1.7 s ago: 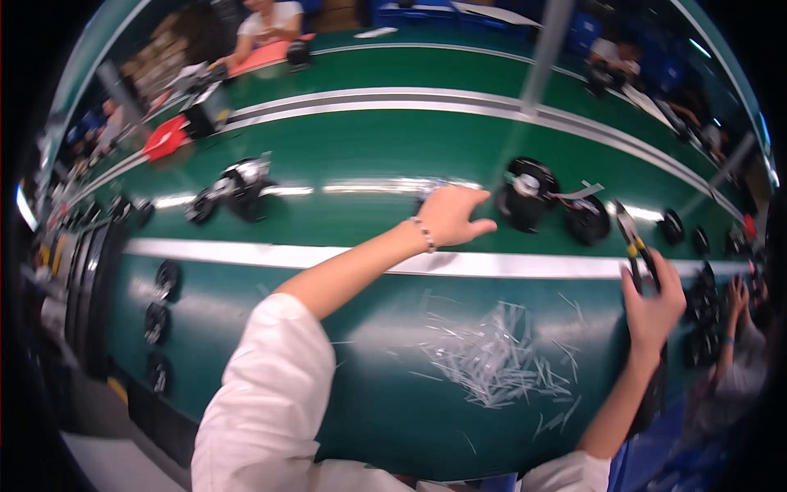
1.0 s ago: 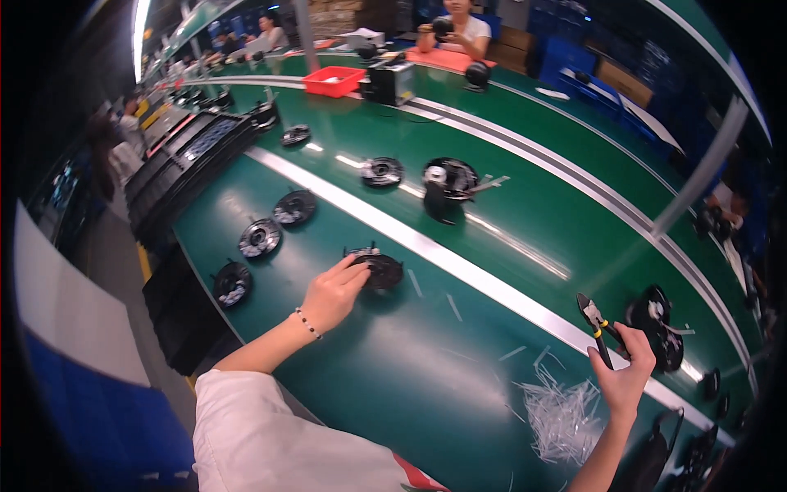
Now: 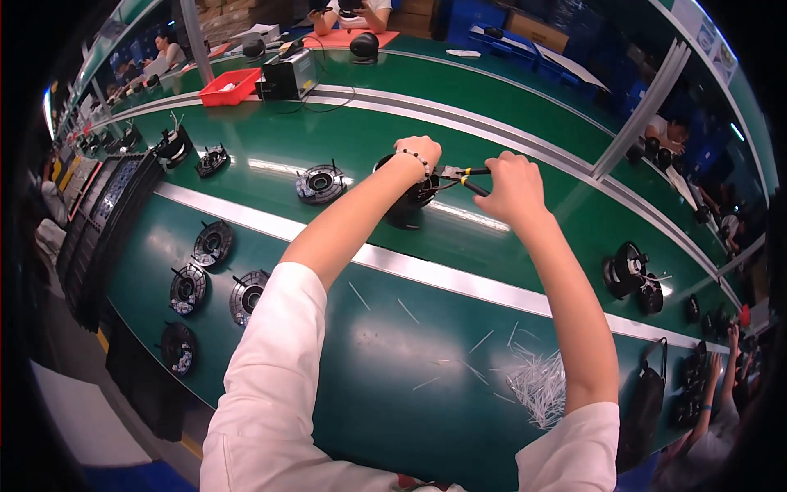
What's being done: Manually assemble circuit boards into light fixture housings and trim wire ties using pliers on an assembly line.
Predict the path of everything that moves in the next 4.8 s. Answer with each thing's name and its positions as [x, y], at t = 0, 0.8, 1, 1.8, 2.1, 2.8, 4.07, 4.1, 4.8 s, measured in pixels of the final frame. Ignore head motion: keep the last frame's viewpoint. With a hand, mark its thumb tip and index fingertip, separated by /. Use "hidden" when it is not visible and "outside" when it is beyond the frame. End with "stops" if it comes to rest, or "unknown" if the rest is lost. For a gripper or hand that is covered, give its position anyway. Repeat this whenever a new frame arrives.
black and yellow cutting pliers: [465, 177] [474, 192] [481, 196] [512, 208] [520, 214] [583, 414] [418, 415] [428, 417] [410, 431]
left hand: [424, 166]/[424, 158] [441, 176]/[445, 164] [450, 179]/[454, 167] [484, 186]/[487, 175] [495, 189]/[495, 181] [466, 239]/[466, 228] [311, 228]/[316, 197] [343, 250]/[353, 221] [463, 466]/[492, 462]
right hand: [485, 196]/[494, 178] [495, 209]/[500, 195] [501, 213]/[508, 200] [527, 223]/[537, 209] [538, 225]/[542, 214] [566, 422]/[592, 400] [395, 444]/[407, 417] [403, 450]/[418, 424] [488, 476]/[492, 477]

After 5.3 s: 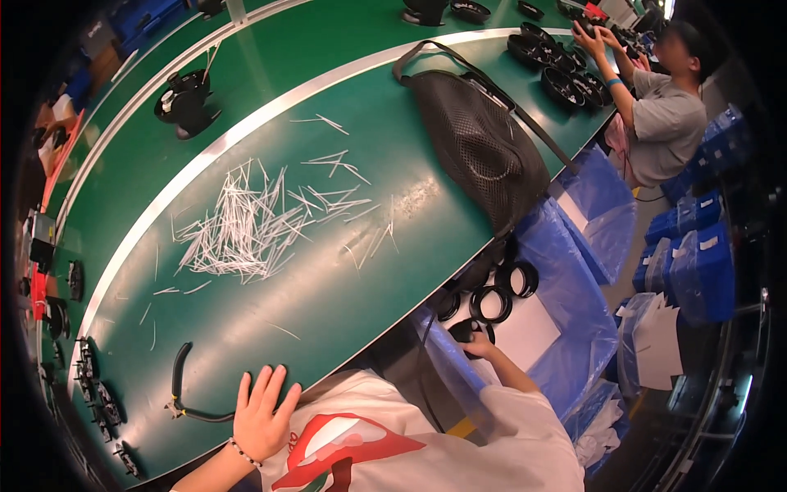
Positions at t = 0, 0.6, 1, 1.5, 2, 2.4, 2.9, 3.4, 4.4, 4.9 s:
black disc with circuit board: [75, 280] [75, 280] [75, 280] [75, 280] [75, 280] [75, 280] [75, 280] [102, 235] [109, 352] [109, 352]
stack of black plastic rings: [471, 336] [360, 111] [381, 75] [369, 79] [331, 68] stops
stack of black plastic rings: [491, 304] [491, 304] [491, 304] [491, 304] [491, 304] [491, 310] [486, 327] [565, 258] [386, 118] [364, 117]
left hand: [283, 412]/[294, 390] [296, 419]/[306, 391] [302, 416]/[310, 390] [300, 420]/[310, 392] [301, 382]/[313, 351] [319, 373]/[329, 343] [337, 369]/[345, 325] [110, 250]/[108, 244] [142, 385]/[125, 362] [267, 418]/[264, 387]
right hand: [455, 346]/[462, 339] [461, 133]/[463, 128] [418, 74]/[409, 76] [419, 77]/[424, 91] [508, 301]/[518, 290] [461, 318]/[476, 312] [475, 331]/[485, 317] [597, 277]/[596, 262] [411, 131]/[430, 120] [551, 252]/[587, 247]

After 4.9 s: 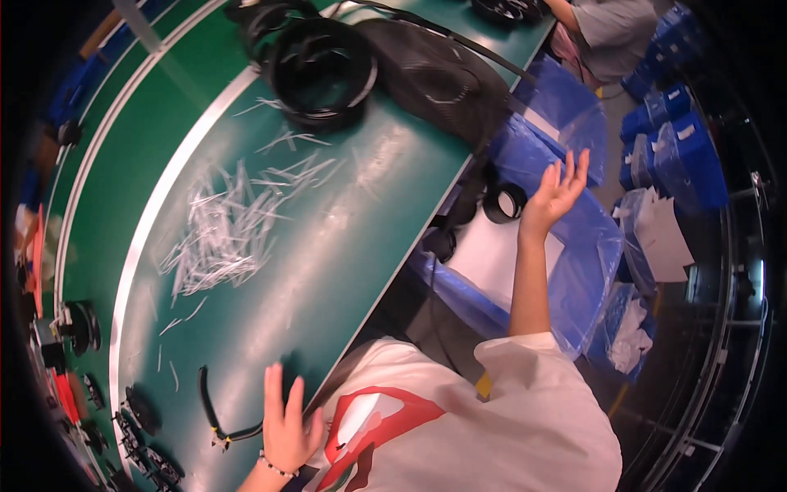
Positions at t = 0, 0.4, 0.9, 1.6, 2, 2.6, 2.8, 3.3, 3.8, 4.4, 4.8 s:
stack of black plastic rings: [504, 203] [503, 203] [502, 226] [476, 149] [438, 125] [421, 128] stops
stack of black plastic rings: hidden hidden hidden hidden hidden hidden hidden hidden hidden [620, 193] [231, 95]
left hand: [310, 413]/[296, 381] [376, 288]/[384, 244] [400, 274]/[409, 230] [393, 356]/[408, 315] [345, 399]/[345, 370] [338, 395]/[346, 368] [339, 394]/[345, 365] [336, 389]/[344, 366] [352, 383]/[354, 356] [308, 394]/[302, 353] [186, 230]/[121, 171]
right hand: [542, 166]/[576, 154] [494, 221]/[506, 206] [486, 239]/[493, 231] [524, 168]/[514, 154] [465, 140]/[493, 136] [486, 164]/[498, 148] [489, 165]/[499, 147] [442, 263]/[441, 257] [449, 257]/[447, 251] [640, 265]/[627, 216] [267, 72]/[224, 96]

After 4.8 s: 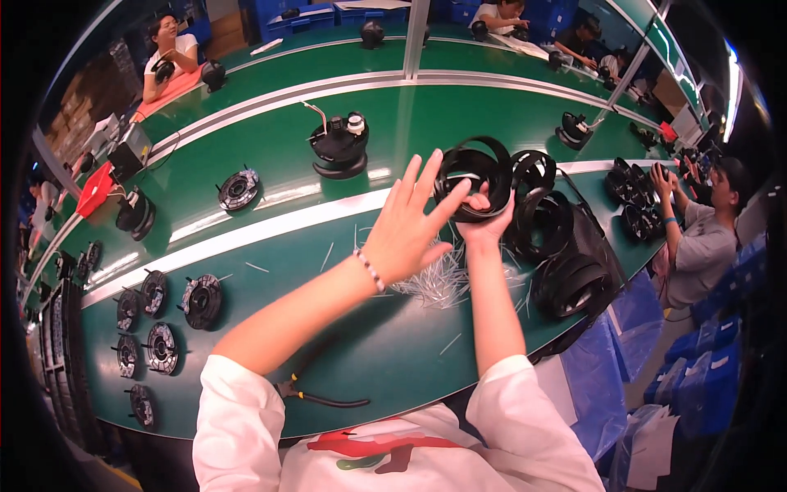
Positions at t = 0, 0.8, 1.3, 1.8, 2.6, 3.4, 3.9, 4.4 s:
black and yellow cutting pliers: [299, 391] [299, 391] [300, 380] [380, 75] [390, 94] [296, 74] [206, 116] [193, 137]
black disc with circuit board: [239, 189] [239, 189] [239, 189] [239, 189] [239, 189] [301, 187] [199, 379] [188, 380]
stack of black plastic rings: [473, 180] [461, 192] [455, 184] stops
left hand: [443, 247]/[468, 186] [438, 201]/[460, 188] [253, 240]/[270, 204] [356, 140]/[347, 141] [373, 122]/[364, 127] [316, 215]/[308, 159] [220, 406]/[188, 363] [175, 211]/[170, 200]
right hand: [514, 192]/[487, 184] [401, 294]/[421, 248] [352, 383]/[322, 351] [421, 71]/[407, 56] [416, 92]/[408, 87] [358, 57]/[334, 44] [251, 87]/[234, 84] [227, 116]/[219, 111]

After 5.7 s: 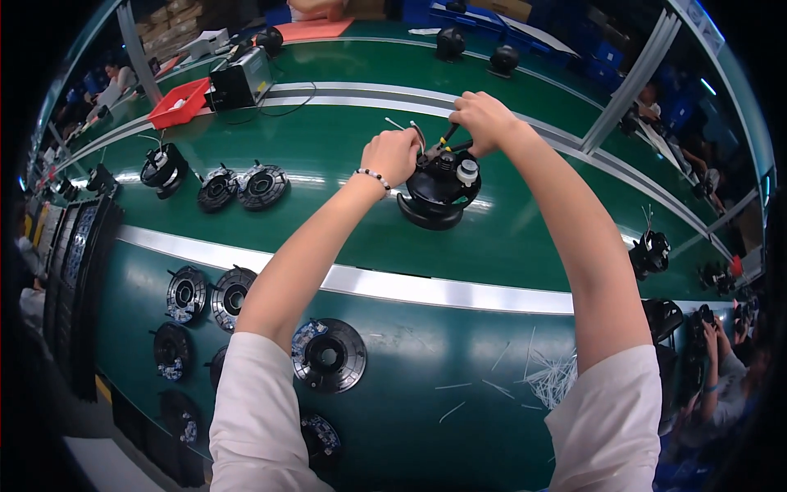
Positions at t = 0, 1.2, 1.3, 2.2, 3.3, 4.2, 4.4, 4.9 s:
black and yellow cutting pliers: [444, 146] [582, 213] [576, 292] [482, 387] [508, 377] [483, 380] [484, 387] [515, 385]
black disc with circuit board: [218, 189] [218, 189] [218, 189] [255, 188] [252, 180] [128, 331] [123, 327] [123, 327]
black disc with circuit board: [262, 187] [262, 187] [262, 187] [322, 190] [316, 192] [132, 328] [127, 343] [118, 375]
black housing with motor and wires: [164, 170] [164, 170] [164, 170] [164, 170] [164, 170] [164, 170] [164, 170] [239, 161]
left hand: [415, 145]/[412, 146] [298, 173]/[273, 142] [285, 176]/[246, 149] [301, 184]/[276, 171] [301, 177]/[298, 174] [130, 324]/[119, 327] [127, 274]/[117, 270] [245, 162]/[261, 171]
right hand: [476, 146]/[459, 124] [579, 219]/[586, 192] [573, 295]/[582, 269] [464, 389]/[479, 371] [493, 378]/[508, 360] [471, 386]/[484, 367] [473, 390]/[491, 368] [488, 391]/[498, 366]

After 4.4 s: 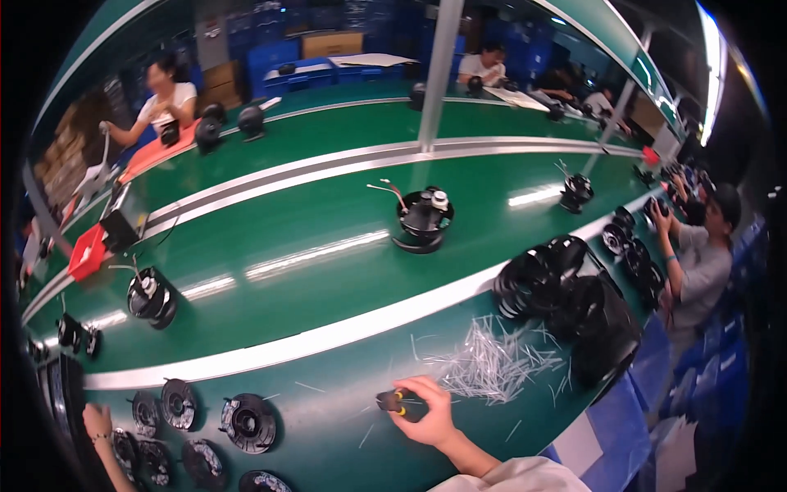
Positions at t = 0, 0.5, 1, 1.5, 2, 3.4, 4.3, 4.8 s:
black and yellow cutting pliers: [398, 402] [422, 390] [427, 387] [405, 361] [414, 354] [421, 457] [407, 450] [398, 446]
black disc with circuit board: [133, 465] [136, 491] stops
black housing with motor and wires: [151, 296] [156, 290] [161, 286] [285, 307] [350, 345] [336, 239] [391, 244] [431, 247]
left hand: [110, 412]/[101, 411] [160, 289]/[175, 292] [163, 286]/[170, 276] [280, 345]/[288, 319] [328, 378]/[333, 342] [326, 243]/[339, 243] outside/[482, 480] [472, 478]/[498, 463]
right hand: [392, 407]/[394, 385] [399, 404]/[397, 381] [406, 409]/[394, 387] [423, 379]/[373, 403] [423, 377]/[400, 394] [434, 469]/[438, 436] [542, 418]/[548, 408] [509, 413]/[515, 400]

